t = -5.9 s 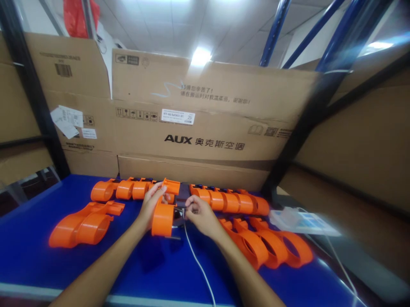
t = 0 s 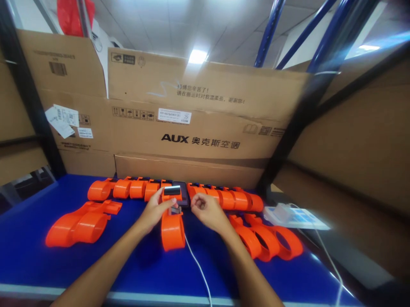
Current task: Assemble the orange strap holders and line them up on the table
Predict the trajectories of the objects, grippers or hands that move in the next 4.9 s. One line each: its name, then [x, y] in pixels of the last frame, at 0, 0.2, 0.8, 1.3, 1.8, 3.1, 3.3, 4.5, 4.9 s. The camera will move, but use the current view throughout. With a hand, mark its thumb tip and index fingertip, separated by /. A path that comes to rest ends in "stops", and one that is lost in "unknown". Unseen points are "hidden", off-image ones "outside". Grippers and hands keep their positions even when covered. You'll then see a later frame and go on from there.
orange plastic holder body: [172, 225] [172, 225] [172, 224] [174, 227] [173, 227] [173, 230] [174, 230] [167, 235] [151, 211]
blue plastic side plate: hidden [197, 231] [194, 205] [194, 194] [185, 199] [185, 198] [184, 198] [180, 202] [139, 179]
left hand: [177, 198]/[175, 191] [176, 198]/[173, 190] [177, 198]/[175, 190] [178, 199]/[176, 192] [176, 196]/[175, 191] [179, 201]/[178, 195] [178, 199]/[176, 191] [177, 199]/[181, 193] [134, 176]/[155, 173]
right hand: [191, 208]/[189, 206] [195, 240]/[191, 231] [191, 210]/[186, 198] [195, 193]/[198, 193] [185, 199]/[189, 197] [184, 205]/[187, 210] [185, 206]/[188, 206] [185, 197]/[188, 196] unknown

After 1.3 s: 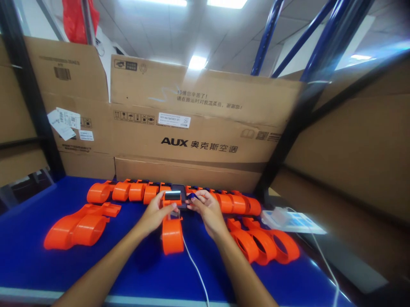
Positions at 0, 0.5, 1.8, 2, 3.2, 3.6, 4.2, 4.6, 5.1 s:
orange plastic holder body: [172, 230] [172, 230] [172, 233] [172, 233] [166, 237] [150, 213] [167, 215] [178, 216] [182, 216]
blue plastic side plate: [192, 197] [184, 201] [184, 201] [182, 201] [179, 204] [139, 182] [152, 186] [160, 188] [166, 194]
blue plastic cover plate: hidden hidden hidden hidden hidden hidden [178, 191] [183, 191] [187, 190]
left hand: [177, 202]/[175, 195] [175, 199]/[174, 194] [178, 203]/[176, 198] [176, 202]/[175, 194] [176, 201]/[180, 196] [134, 179]/[155, 176] unknown
right hand: [193, 196]/[196, 196] [184, 202]/[187, 200] [183, 208]/[185, 213] [184, 209]/[186, 209] [184, 200]/[187, 199] unknown

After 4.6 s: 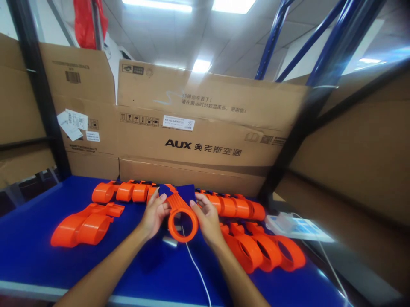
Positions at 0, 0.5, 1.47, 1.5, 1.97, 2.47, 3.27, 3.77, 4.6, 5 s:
orange plastic holder body: [181, 218] [185, 218] [184, 217] [183, 216] [175, 201] [174, 200] [183, 208] [165, 207] [119, 223] [119, 227]
blue plastic cover plate: [186, 194] [191, 193] [183, 200] [182, 200] [185, 208] [185, 208] [190, 187] [180, 192] [137, 209] [136, 209]
left hand: [166, 195]/[167, 190] [171, 200]/[168, 188] [172, 203]/[167, 185] [172, 203]/[167, 185] [175, 202]/[170, 187] [176, 203]/[168, 190] [183, 211]/[180, 189] [166, 206]/[166, 188] [131, 217]/[125, 211] [115, 202]/[107, 201]
right hand: [191, 200]/[191, 196] [196, 199]/[194, 191] [187, 208]/[188, 192] [186, 209]/[187, 192] [183, 216]/[183, 195] [183, 216]/[184, 195] [197, 202]/[191, 190] [194, 204]/[185, 192] [204, 199]/[189, 194] [205, 199]/[188, 197]

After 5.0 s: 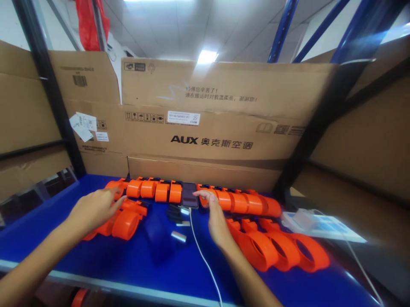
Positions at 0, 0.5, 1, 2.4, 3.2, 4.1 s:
orange plastic holder body: [108, 224] [109, 222] hidden [164, 212] [177, 224] [179, 230]
small metal blade: [184, 223] [184, 223] [184, 223] [183, 225] [200, 193] [196, 194]
left hand: [125, 199]/[118, 198] [121, 208]/[116, 202] unknown
right hand: [213, 195]/[195, 193] [212, 195]/[194, 196] [204, 196]/[194, 197] [190, 219]/[190, 217] [206, 193]/[206, 196] [203, 195]/[200, 196]

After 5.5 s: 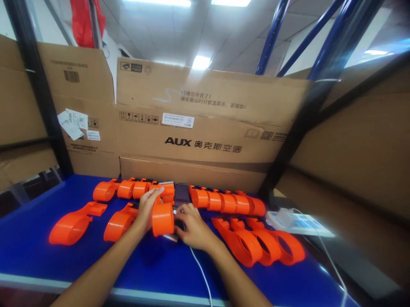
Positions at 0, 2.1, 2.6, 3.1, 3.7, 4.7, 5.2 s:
orange plastic holder body: [163, 213] [161, 215] [160, 216] [169, 224] [171, 230] [171, 233] [175, 240]
black roller: [179, 223] [170, 188] [171, 189] [172, 191] [175, 195] [176, 197] hidden
left hand: [164, 189]/[161, 196] [166, 190]/[170, 196] [164, 191]/[170, 199] [173, 197]/[172, 194] [177, 200]/[175, 194] [179, 202]/[177, 195] [185, 212]/[187, 200]
right hand: [176, 224]/[171, 219] [197, 215]/[196, 213] [190, 214]/[195, 213] [186, 207]/[183, 205] [188, 202]/[190, 202] [187, 207]/[190, 211] [190, 200]/[189, 193]

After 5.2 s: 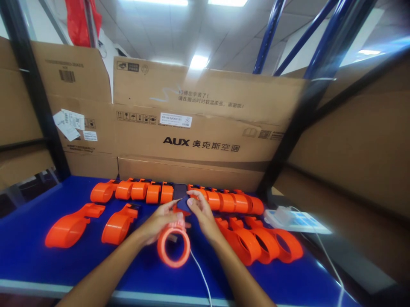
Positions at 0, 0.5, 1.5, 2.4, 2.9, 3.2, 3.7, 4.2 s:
orange plastic holder body: [174, 240] [169, 238] hidden [180, 219] [181, 216] [181, 216] [180, 215] [170, 200]
blue plastic side plate: [183, 204] [179, 202] hidden [161, 193] [163, 191] [164, 192] hidden hidden
blue plastic cover plate: hidden hidden hidden [194, 209] [184, 199] [185, 199] [182, 200] [183, 206]
left hand: [183, 212]/[185, 200] [178, 205]/[181, 199] unknown
right hand: [188, 200]/[187, 193] [189, 197]/[186, 199] [170, 217]/[169, 209] [195, 199]/[186, 200] [190, 207]/[187, 191] [190, 205]/[184, 194] [183, 209]/[183, 190] [181, 215]/[180, 195]

